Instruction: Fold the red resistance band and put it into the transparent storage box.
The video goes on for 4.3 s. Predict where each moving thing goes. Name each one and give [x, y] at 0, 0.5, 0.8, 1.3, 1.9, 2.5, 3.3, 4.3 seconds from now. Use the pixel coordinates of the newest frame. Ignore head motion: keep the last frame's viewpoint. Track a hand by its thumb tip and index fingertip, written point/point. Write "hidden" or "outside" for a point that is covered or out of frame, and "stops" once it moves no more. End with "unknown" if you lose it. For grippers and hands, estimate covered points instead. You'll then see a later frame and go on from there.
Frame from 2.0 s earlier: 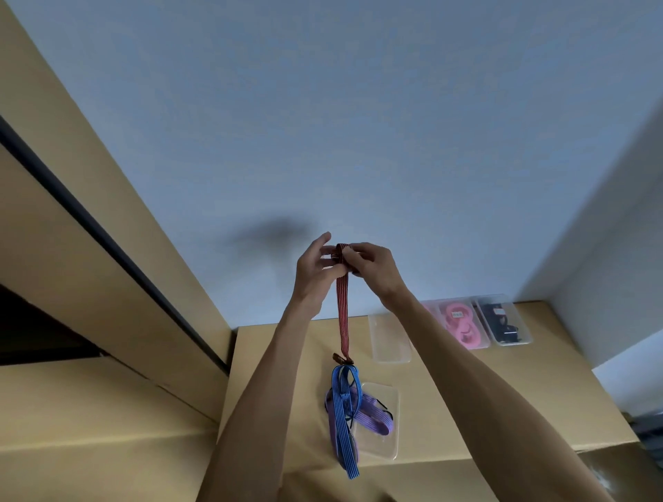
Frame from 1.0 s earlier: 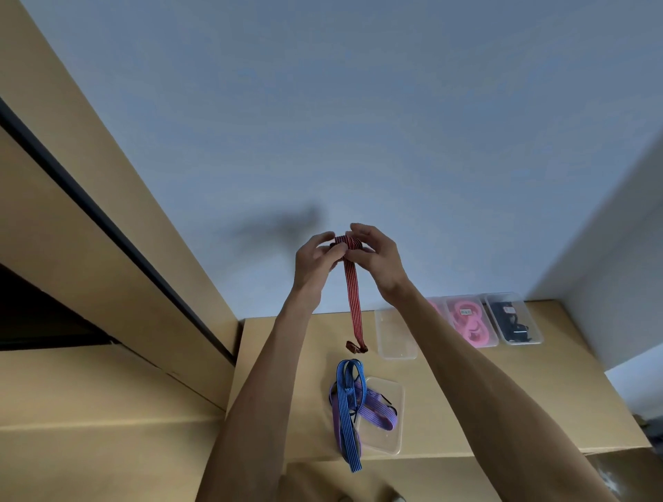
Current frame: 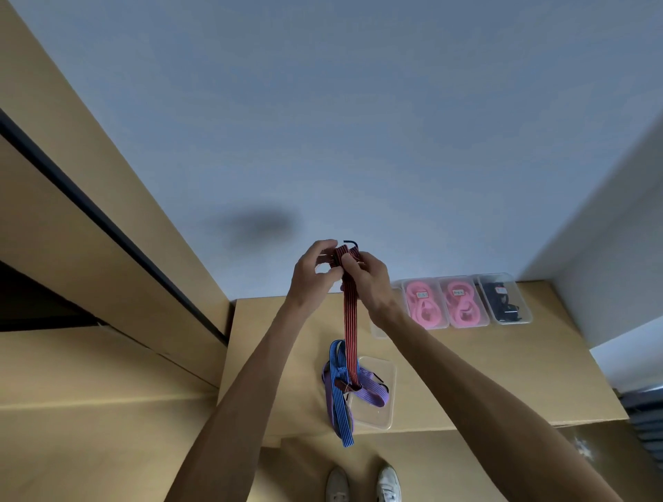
red striped resistance band: [349, 285] [348, 264] [349, 270] [325, 259] [346, 275] [357, 251] [336, 236] [325, 257]
left hand: [341, 264]/[338, 248] [339, 263]/[344, 268] [338, 256]/[343, 263] [335, 266]/[325, 254] [340, 277]/[353, 260] [354, 257]/[359, 251] [333, 244]/[332, 230] [322, 266]/[319, 250]
right hand: [345, 256]/[340, 267] [347, 268]/[341, 253] [349, 276]/[346, 251] [339, 296]/[343, 270] [352, 254]/[345, 254] [365, 259]/[347, 258] [352, 260]/[345, 264] [337, 260]/[328, 256]

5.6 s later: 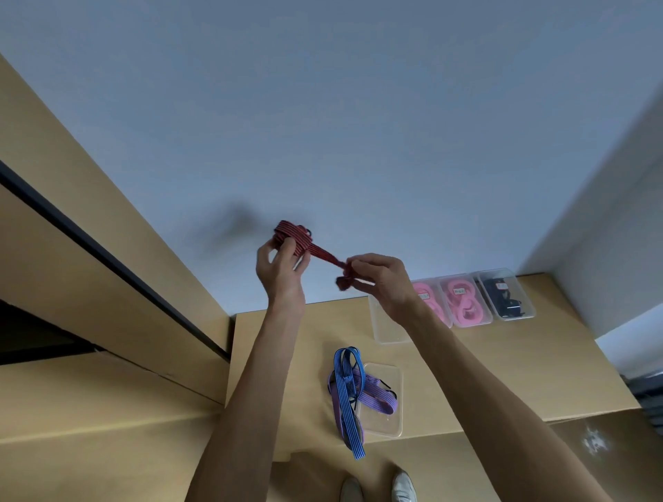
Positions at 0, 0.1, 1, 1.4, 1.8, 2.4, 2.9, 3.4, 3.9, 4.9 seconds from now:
red striped resistance band: [295, 238] [283, 238] [297, 257] [297, 270] [310, 280] [357, 268] [341, 245] [327, 237] [306, 227] [332, 248]
left hand: [293, 239]/[286, 238] [282, 240]/[275, 240] [298, 259]/[285, 258] [297, 272]/[284, 272] [311, 281]/[294, 278] [351, 273]/[358, 265] [339, 249]/[332, 247] [325, 242]/[318, 236] [309, 234]/[295, 226] [324, 247]/[340, 246]
right hand: [353, 269]/[348, 265] [356, 268]/[352, 272] [358, 274]/[355, 272] [351, 267]/[347, 271] [367, 257]/[366, 248] [376, 257]/[371, 263] [373, 267]/[364, 271] [397, 275]/[391, 247] [324, 272]/[325, 260] [337, 227]/[334, 249]

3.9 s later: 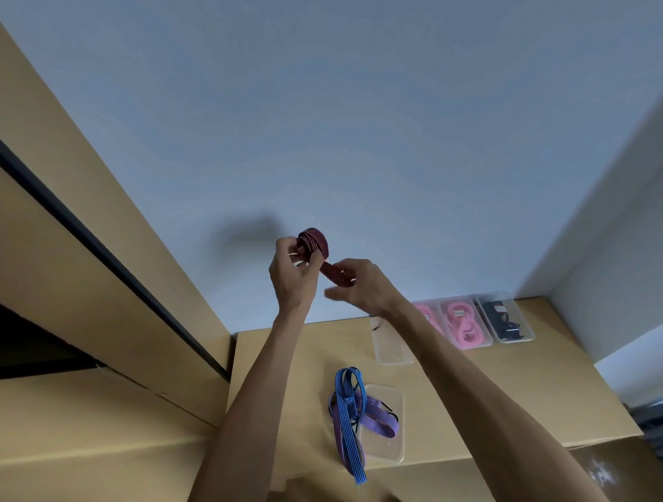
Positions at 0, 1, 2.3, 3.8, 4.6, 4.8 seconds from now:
red striped resistance band: [315, 246] [338, 267] [317, 252] [350, 281] [352, 260] [350, 258]
left hand: [317, 253]/[304, 245] [332, 266]/[346, 265] [311, 255]/[308, 255] [352, 261]/[357, 268] [352, 253]/[348, 250] [353, 250]/[352, 247]
right hand: [331, 290]/[331, 278] [344, 247]/[341, 268] [341, 271]/[339, 275] [360, 253]/[362, 261] [370, 245]/[370, 255] [365, 256]/[362, 259]

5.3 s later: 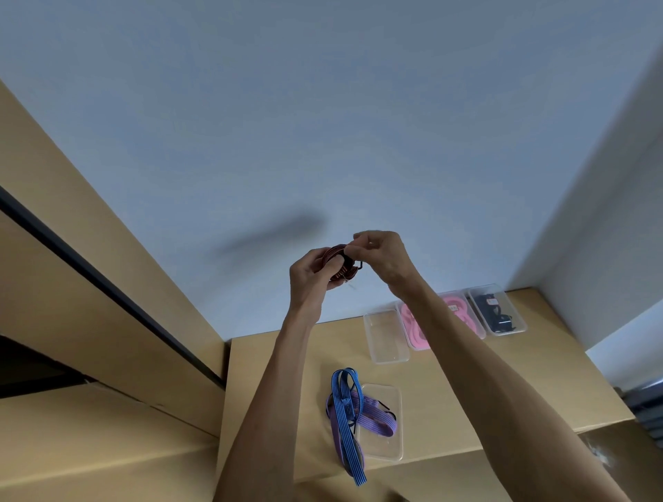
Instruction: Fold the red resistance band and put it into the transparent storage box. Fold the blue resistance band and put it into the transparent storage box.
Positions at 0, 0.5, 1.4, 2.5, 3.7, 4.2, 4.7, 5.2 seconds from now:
red striped resistance band: [343, 264] [339, 262] [339, 274] [381, 320] [384, 328] [378, 329] stops
left hand: [339, 259]/[339, 250] [335, 258]/[334, 252] [336, 278]/[334, 270] [379, 325]/[378, 323] [382, 335]/[380, 312] [378, 334]/[371, 322] [381, 330]/[369, 325] [343, 362]/[339, 363]
right hand: [348, 251]/[350, 255] [345, 250]/[343, 245] [357, 273]/[353, 272] [401, 325]/[394, 323] [399, 326]/[391, 317] [405, 337]/[395, 331] [402, 338]/[394, 328] [376, 369]/[367, 365]

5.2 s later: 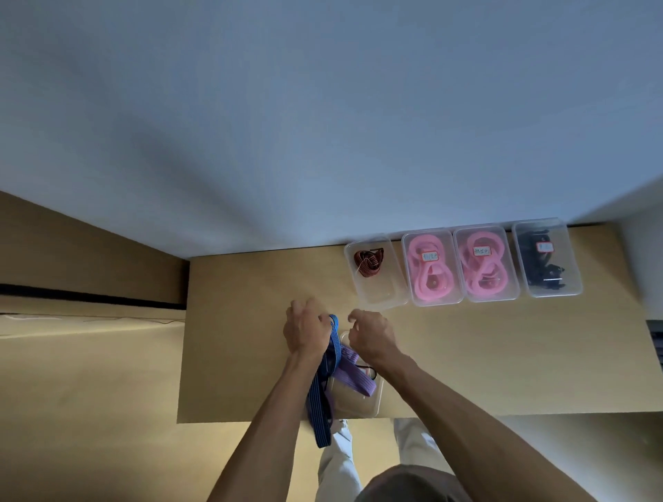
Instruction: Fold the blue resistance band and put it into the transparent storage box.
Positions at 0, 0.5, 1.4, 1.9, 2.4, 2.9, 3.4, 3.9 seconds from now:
blue striped resistance band: [325, 371] [318, 357] [330, 334] [308, 310] [309, 307] [287, 337] [300, 347] [281, 307]
left hand: [320, 312]/[316, 311] [303, 329]/[309, 322] [314, 355]/[310, 361] [296, 318]/[308, 315] [312, 303]/[314, 309] [297, 308]/[302, 280] [256, 270]/[281, 285] [263, 215]/[246, 178]
right hand: [359, 329]/[350, 318] [325, 345]/[330, 339] [348, 346]/[347, 327] [311, 327]/[305, 323] [313, 303]/[319, 289] [296, 292]/[302, 285] [273, 267]/[298, 247] [280, 237]/[264, 248]

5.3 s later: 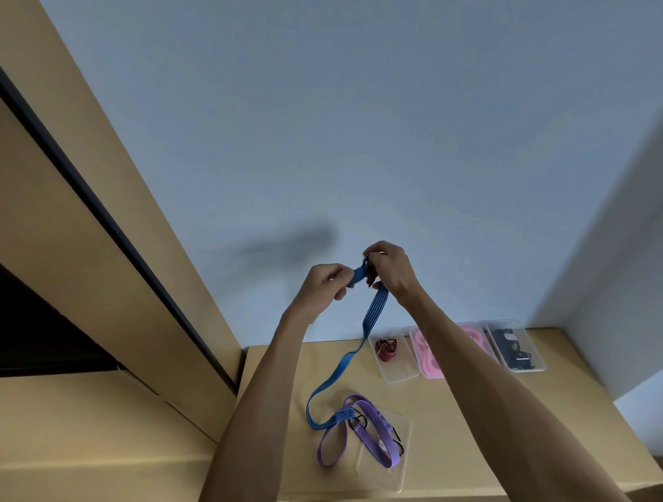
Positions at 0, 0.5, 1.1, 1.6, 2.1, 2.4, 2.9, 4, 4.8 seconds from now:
blue striped resistance band: [373, 311] [360, 307] [353, 294] [354, 295] [344, 284] [355, 281] [336, 250] [341, 271] [317, 237]
left hand: [348, 274]/[356, 282] [333, 256]/[338, 256] [318, 245]/[314, 225] [326, 246]/[336, 252] [314, 261]/[315, 257] [323, 263]/[334, 257] [311, 220]/[312, 215] [312, 253]/[327, 249] [297, 232]/[293, 228]
right hand: [376, 262]/[364, 261] [357, 270]/[355, 276] [338, 235]/[335, 253] [350, 250]/[341, 245] [342, 278]/[336, 263] [345, 249]/[341, 247] [321, 243]/[324, 244] [344, 242]/[333, 240] [328, 245]/[322, 248]

